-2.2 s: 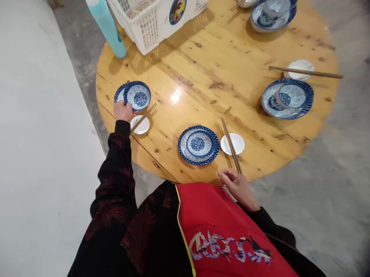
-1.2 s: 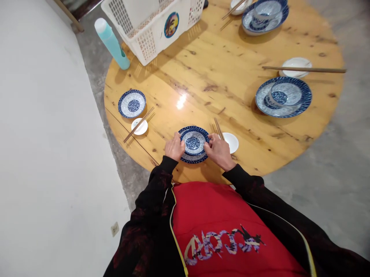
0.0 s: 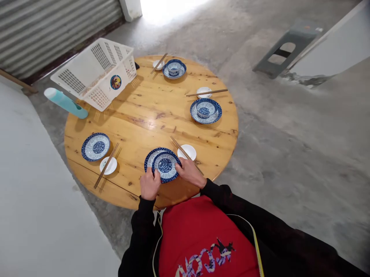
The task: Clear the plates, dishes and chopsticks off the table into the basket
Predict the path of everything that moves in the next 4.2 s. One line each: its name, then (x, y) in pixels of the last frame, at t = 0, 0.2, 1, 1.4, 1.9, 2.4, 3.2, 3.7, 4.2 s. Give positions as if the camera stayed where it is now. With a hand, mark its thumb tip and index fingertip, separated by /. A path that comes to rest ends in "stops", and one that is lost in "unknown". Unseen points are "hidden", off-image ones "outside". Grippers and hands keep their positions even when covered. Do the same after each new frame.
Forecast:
blue-and-white patterned bowl: (166, 165) (180, 164) (229, 103) (209, 105) (209, 109) (208, 112) (221, 64) (193, 48) (178, 61)
left hand: (155, 170)/(155, 173) (169, 170)/(170, 174) (220, 111)/(219, 115) (203, 110)/(200, 113) (205, 113)/(195, 113) (206, 114)/(204, 119) (222, 60)/(217, 70) (194, 49)/(193, 56) (179, 65)/(179, 70)
right hand: (176, 163)/(176, 166) (191, 160)/(189, 164) (240, 104)/(238, 109) (217, 101)/(216, 104) (215, 103)/(208, 102) (212, 105)/(210, 107) (219, 59)/(218, 64) (194, 43)/(195, 46) (179, 57)/(178, 60)

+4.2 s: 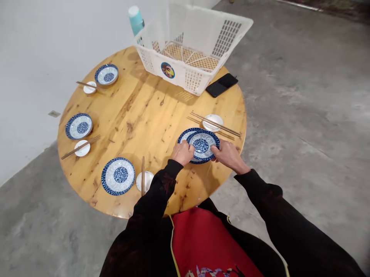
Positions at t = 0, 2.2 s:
blue-and-white patterned bowl: (203, 145) (238, 154)
left hand: (191, 145)/(188, 147) (233, 156)/(211, 153)
right hand: (213, 147)/(210, 147) (251, 150)/(231, 142)

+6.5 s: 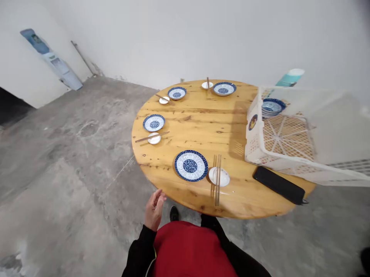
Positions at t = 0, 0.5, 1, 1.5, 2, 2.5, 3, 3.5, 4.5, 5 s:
left hand: (162, 195)/(163, 190) (163, 196)/(164, 191) (154, 206)/(154, 201) (102, 186)/(110, 185) (86, 165)/(97, 166) (82, 130)/(88, 136) (102, 103)/(106, 109) (121, 88)/(126, 93) (181, 61)/(184, 64) (228, 76)/(224, 77)

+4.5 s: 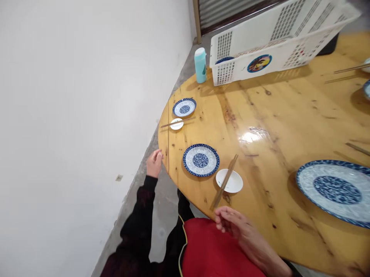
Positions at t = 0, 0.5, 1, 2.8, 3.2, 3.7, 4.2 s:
blue-and-white patterned plate: (184, 108) (184, 108) (185, 102) (203, 158) (202, 155) (270, 240) outside
left hand: (160, 153)/(162, 151) (173, 111)/(172, 115) (176, 107)/(176, 108) (191, 149)/(189, 150) (190, 145)/(185, 146) (237, 210)/(225, 208) (326, 233)/(309, 234)

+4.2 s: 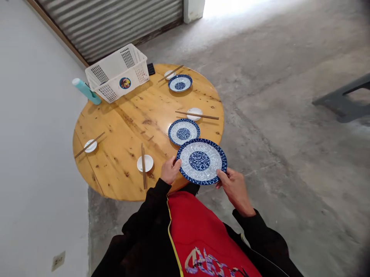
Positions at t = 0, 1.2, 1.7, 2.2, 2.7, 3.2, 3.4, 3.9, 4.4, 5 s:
blue-and-white patterned plate: (201, 161) (187, 133) (186, 133) (185, 134) (210, 122) (279, 85) (286, 77) (247, 61) (200, 68) (184, 80)
left hand: (179, 160)/(176, 166) (175, 140)/(173, 144) (174, 140)/(168, 141) (172, 140)/(172, 142) (194, 126)/(194, 131) (260, 92)/(257, 98) (264, 87)/(262, 91) (236, 69)/(235, 72) (196, 78)/(198, 80) (184, 88)/(186, 93)

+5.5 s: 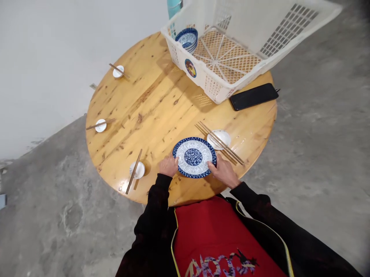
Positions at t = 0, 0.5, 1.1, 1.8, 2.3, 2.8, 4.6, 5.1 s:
blue-and-white patterned plate: (194, 157) (190, 156) (191, 160) (205, 182) (261, 167) (321, 115) (225, 69) (228, 68)
right hand: (209, 161)/(211, 158) (205, 160)/(210, 153) (206, 160)/(205, 162) (225, 181)/(222, 181) (287, 156)/(279, 158) (365, 100)/(348, 108) (237, 64)/(238, 59) (239, 65)/(240, 60)

